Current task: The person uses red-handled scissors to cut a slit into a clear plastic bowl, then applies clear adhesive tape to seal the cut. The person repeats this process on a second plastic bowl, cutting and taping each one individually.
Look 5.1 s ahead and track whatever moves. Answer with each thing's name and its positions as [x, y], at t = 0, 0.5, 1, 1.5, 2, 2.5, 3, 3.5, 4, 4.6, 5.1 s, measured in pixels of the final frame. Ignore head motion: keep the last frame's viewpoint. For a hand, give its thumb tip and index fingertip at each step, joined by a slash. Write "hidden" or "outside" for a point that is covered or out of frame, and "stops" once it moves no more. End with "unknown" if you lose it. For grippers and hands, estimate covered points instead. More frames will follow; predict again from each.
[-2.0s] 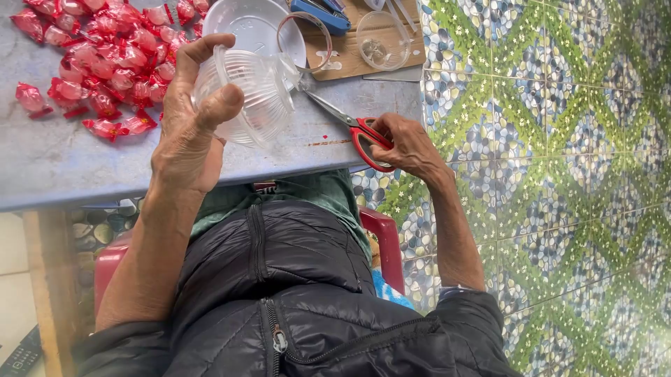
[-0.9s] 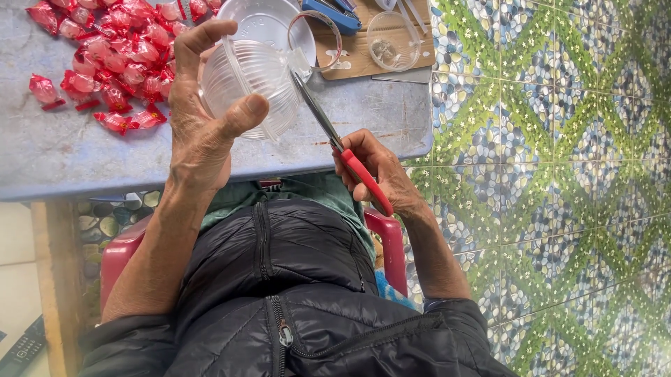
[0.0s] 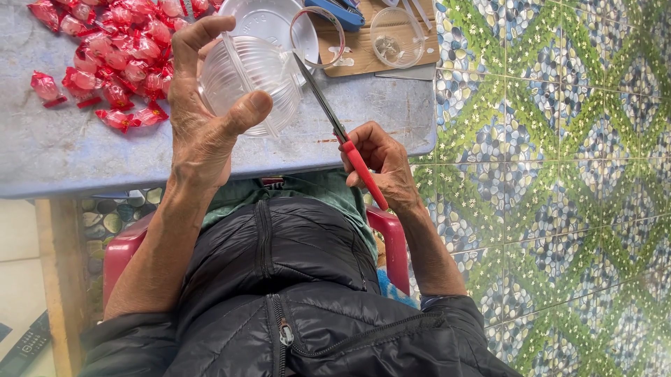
red-handled scissors: [346, 145] [346, 142] [345, 156] [353, 155] [360, 164] [350, 147] [342, 131] [309, 165] [313, 163] [309, 158] [309, 151]
joined clear ribbed plastic bowls: [250, 84] [243, 83] [241, 84] [245, 79] [241, 84] [214, 72] [171, 66] [183, 69] [203, 74] [210, 76] [211, 75]
left hand: [264, 100]/[224, 28] [252, 97]/[217, 25] [256, 97]/[219, 27] [273, 107]/[222, 28] [259, 106]/[219, 28] [254, 104]/[201, 20] [214, 97]/[153, 14] [203, 87]/[163, 4] [213, 105]/[179, 10] [234, 110]/[185, 8] [244, 108]/[187, 9]
right hand: [346, 185]/[349, 149] [360, 184]/[349, 153] [406, 189]/[335, 180] [425, 183]/[337, 184] [432, 208]/[340, 177] [366, 211]/[356, 151] [343, 189]/[356, 130] [363, 200]/[311, 177] [380, 198]/[309, 203] [339, 218]/[302, 161] [313, 207]/[311, 150]

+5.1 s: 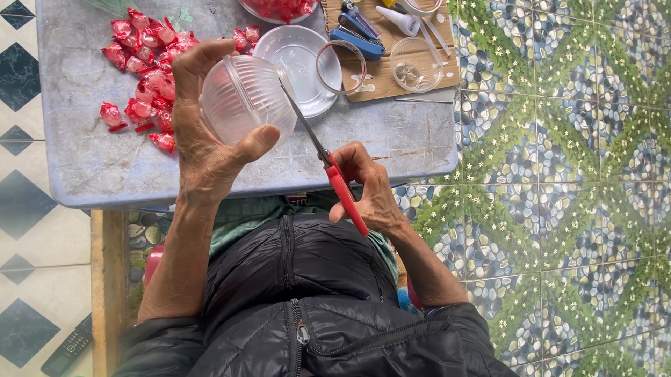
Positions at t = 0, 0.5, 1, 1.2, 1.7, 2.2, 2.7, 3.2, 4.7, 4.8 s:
red-handled scissors: [330, 168] [335, 167] [337, 168] [336, 169] [337, 170] [338, 170] [352, 164] [374, 150] [360, 135] [360, 135]
joined clear ribbed plastic bowls: [246, 102] [254, 104] [256, 105] [256, 106] [259, 107] [260, 111] [262, 112] [259, 118] [298, 136] [299, 136]
left hand: [272, 129]/[229, 50] [278, 134]/[238, 55] [278, 138]/[241, 58] [277, 136]/[243, 58] [280, 138]/[247, 60] [282, 142]/[249, 63] [279, 143]/[253, 63] [255, 146]/[249, 62] [337, 168]/[288, 95] [339, 170]/[288, 93]
right hand: [332, 220]/[333, 168] [332, 206]/[339, 173] [345, 211]/[339, 174] [350, 212]/[338, 177] [357, 210]/[339, 179] [360, 210]/[341, 180] [377, 207]/[354, 171] [377, 169]/[388, 152] [325, 166]/[349, 112] [326, 164]/[351, 112]

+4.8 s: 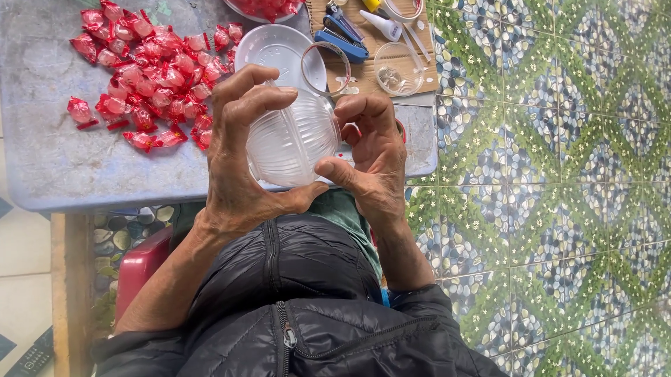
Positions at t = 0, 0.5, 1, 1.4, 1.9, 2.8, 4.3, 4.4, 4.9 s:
joined clear ribbed plastic bowls: [294, 137] [299, 137] [294, 138] [297, 141] [299, 140] [295, 139] [296, 144] [295, 143] [263, 114]
left hand: [332, 171]/[285, 93] [313, 187]/[292, 96] [323, 194]/[274, 79] [312, 216]/[282, 80] [317, 211]/[288, 87] [308, 192]/[288, 82] [291, 180]/[303, 90] [291, 177]/[303, 89] [260, 152]/[250, 56]
right hand: [322, 165]/[345, 114] [345, 150]/[356, 127] [345, 150]/[355, 135] [348, 158]/[358, 135] [349, 162]/[345, 109] [342, 162]/[342, 111] [337, 165]/[330, 112] [334, 164]/[327, 112] [338, 127]/[337, 123]

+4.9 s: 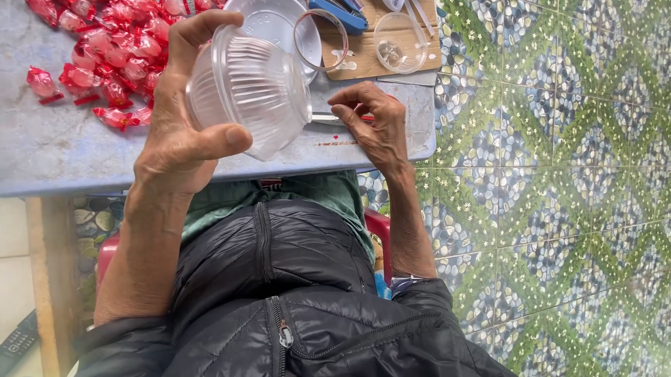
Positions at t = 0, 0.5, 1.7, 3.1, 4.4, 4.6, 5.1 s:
joined clear ribbed plastic bowls: [248, 92] [246, 90] [242, 89] [273, 113] [258, 86] [260, 86] [271, 91]
small clear plastic piece: hidden hidden hidden hidden [357, 85] [352, 90] [339, 82]
left hand: [246, 137]/[231, 21] [243, 134]/[228, 19] [241, 133]/[224, 18] [279, 146]/[279, 66] [277, 133]/[231, 23] [279, 133]/[235, 25] [306, 133]/[242, 31]
right hand: [333, 107]/[332, 102] [306, 109]/[311, 106] [306, 88]/[307, 91] [299, 81]/[298, 83] [351, 110]/[377, 72] [346, 108]/[377, 69] [328, 112]/[361, 68]

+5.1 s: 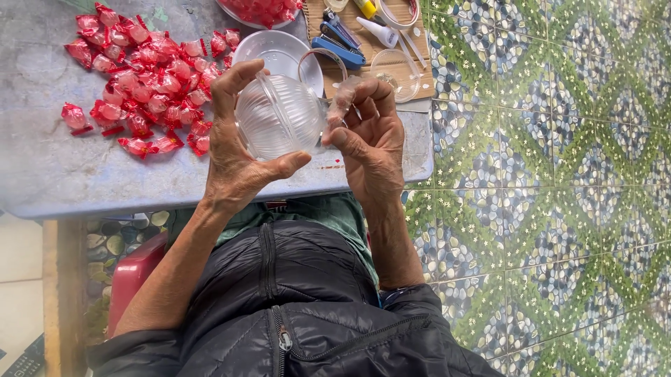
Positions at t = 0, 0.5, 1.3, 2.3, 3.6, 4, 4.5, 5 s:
left hand: [309, 154]/[255, 68] [301, 155]/[268, 67] [299, 148]/[267, 66] [291, 151]/[267, 63] [304, 149]/[271, 71] stops
right hand: [329, 135]/[358, 97] [338, 133]/[361, 97] [338, 126]/[360, 97] [332, 120]/[350, 95] stops

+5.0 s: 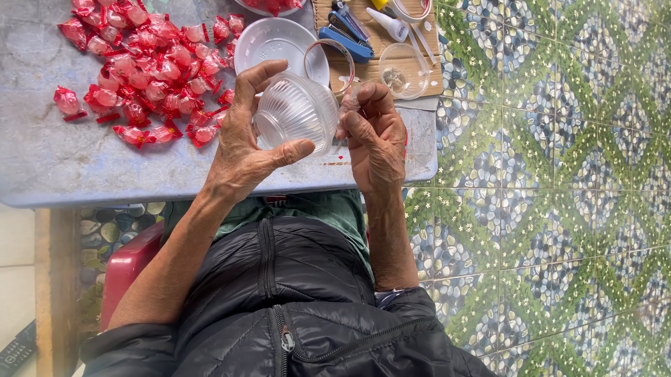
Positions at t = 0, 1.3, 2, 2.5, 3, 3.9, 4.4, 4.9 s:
small clear plastic piece: [348, 106] [347, 108] [347, 108] [346, 108] [347, 110] [369, 121] [377, 131] [356, 130]
left hand: [312, 146]/[280, 67] [312, 146]/[284, 69] [312, 146]/[284, 70] [311, 145]/[284, 70] [313, 147]/[286, 71] [307, 155]/[272, 46] [285, 165]/[243, 39] [302, 173]/[257, 45]
right hand: [346, 116]/[360, 98] [345, 117]/[359, 101] [345, 118]/[359, 102] [344, 118]/[358, 102] [346, 120]/[359, 102] [370, 130]/[390, 103] [383, 143]/[407, 109] [357, 146]/[374, 110]

